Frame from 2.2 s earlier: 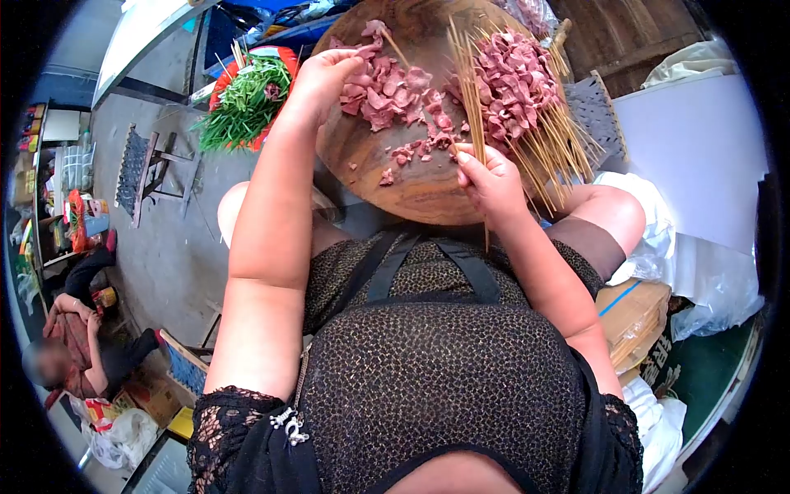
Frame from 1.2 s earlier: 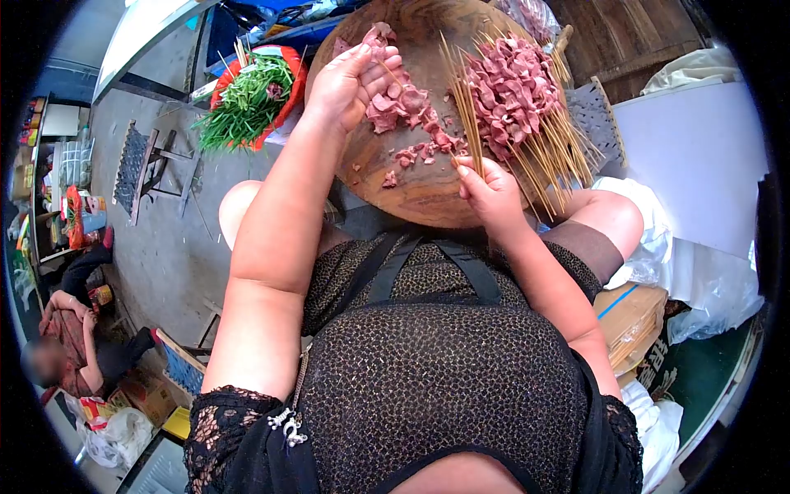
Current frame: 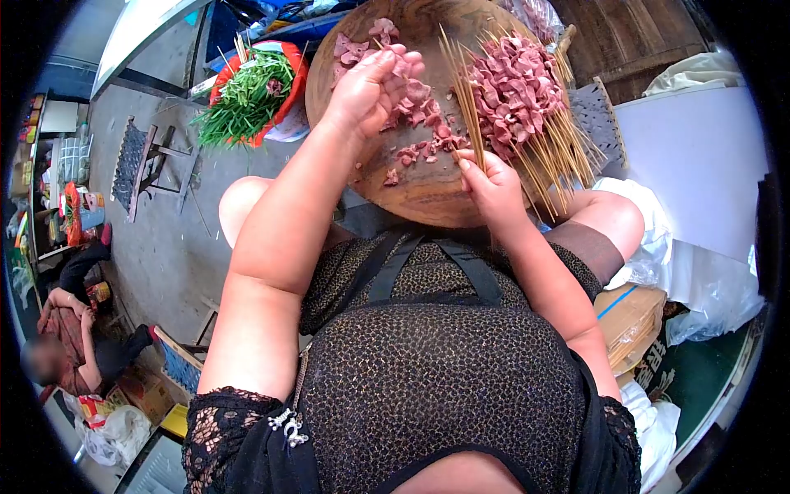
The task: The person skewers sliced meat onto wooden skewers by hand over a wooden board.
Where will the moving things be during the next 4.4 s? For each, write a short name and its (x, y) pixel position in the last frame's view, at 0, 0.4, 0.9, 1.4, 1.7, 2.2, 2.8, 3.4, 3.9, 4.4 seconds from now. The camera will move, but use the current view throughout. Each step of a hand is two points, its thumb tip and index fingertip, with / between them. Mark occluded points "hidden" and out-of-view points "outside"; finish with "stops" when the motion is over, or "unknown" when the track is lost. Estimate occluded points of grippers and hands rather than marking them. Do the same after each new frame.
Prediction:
bundle of bare wooden skewers: (473, 121) (505, 112) (504, 115) (483, 121) (480, 123) (490, 127) (487, 123) (485, 119) (483, 116) (474, 115)
wooden skewer loaded with meat: (430, 111) (453, 83) (455, 86) (434, 117) (433, 118) (441, 117) (439, 115) (436, 113) (437, 112) (430, 110)
raw meat slice: (397, 68) (440, 55) (441, 59) hidden hidden hidden hidden hidden hidden hidden
raw meat slice: hidden hidden hidden (368, 52) (368, 49) (374, 49) (383, 53) (381, 52) (381, 56) (396, 69)
left hand: (387, 52)/(399, 48) (372, 64)/(371, 58) (363, 117)/(361, 112) (360, 44)/(369, 42) (357, 41)/(367, 37) (372, 47)/(387, 49) (380, 49)/(396, 50) (368, 42)/(379, 36) (369, 45)/(389, 44) (383, 49)/(402, 45)
right hand: (463, 164)/(456, 158) (490, 153)/(482, 144) (490, 157)/(483, 150) (477, 170)/(467, 165) (473, 172)/(464, 167) (484, 167)/(474, 164) (480, 164)/(471, 161) (477, 163)/(468, 160) (476, 161)/(468, 156) (467, 157)/(458, 152)

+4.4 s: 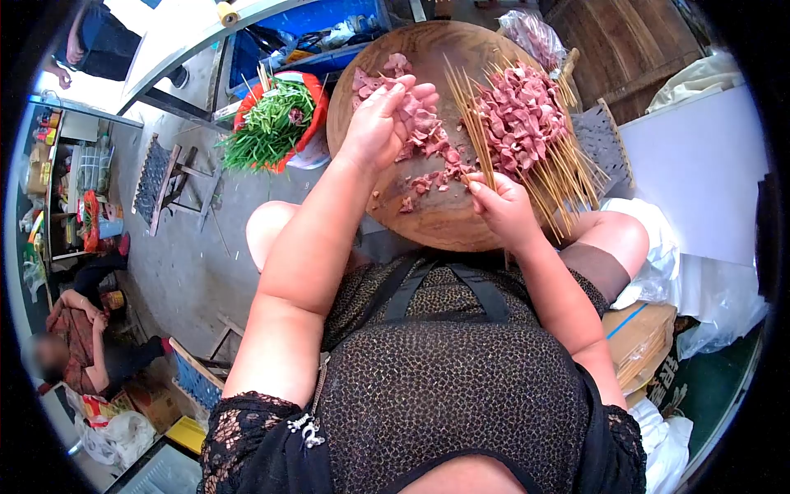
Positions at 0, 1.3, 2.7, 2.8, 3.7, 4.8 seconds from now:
bundle of bare wooden skewers: (480, 146) (588, 110) (508, 160) (508, 154) (478, 156) (498, 153)
left hand: (397, 86)/(414, 81) (580, 230)/(601, 189) (418, 123)/(409, 121) (414, 126)/(405, 125) (398, 86)/(409, 87) (405, 89)/(415, 89)
right hand: (474, 185)/(466, 180) (570, 144)/(556, 137) (506, 199)/(495, 211) (505, 191)/(494, 202) (484, 192)/(473, 199) (492, 190)/(486, 183)

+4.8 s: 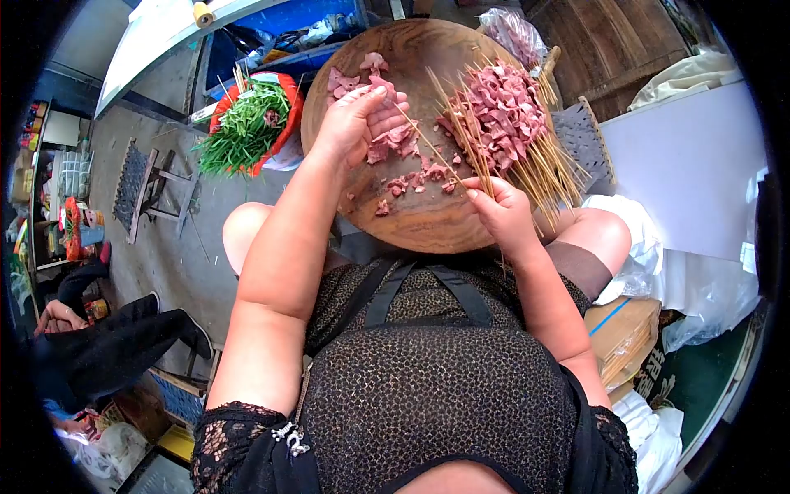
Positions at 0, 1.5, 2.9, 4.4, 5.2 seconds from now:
bundle of bare wooden skewers: (476, 154) (483, 154) (500, 161) (489, 166) (490, 165)
single wooden skewer: (434, 149) (438, 151) (456, 153) (444, 156) (448, 160)
raw meat slice: (383, 91) (389, 96) (417, 105) (398, 100) (411, 116)
left hand: (381, 89)/(391, 89) (380, 87)/(395, 85) (409, 113)/(408, 119) (394, 93)/(402, 91) (410, 104)/(417, 104)
right hand: (471, 192)/(465, 184) (471, 196)/(466, 186) (486, 197)/(480, 188) (480, 205)/(475, 197) (479, 201)/(474, 192)

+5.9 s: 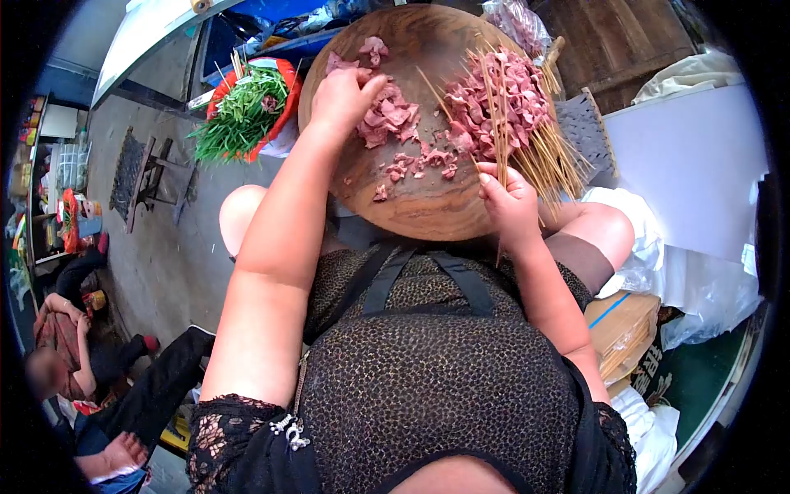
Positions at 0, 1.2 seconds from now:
bundle of bare wooden skewers: (500, 142) (480, 148)
single wooden skewer: (449, 120) (432, 135)
raw meat slice: (459, 136) (441, 150)
raw meat slice: (370, 79) (387, 73)
left hand: (386, 83)/(367, 84) (385, 75)/(395, 76)
right hand: (486, 176)/(480, 167) (468, 186)/(461, 178)

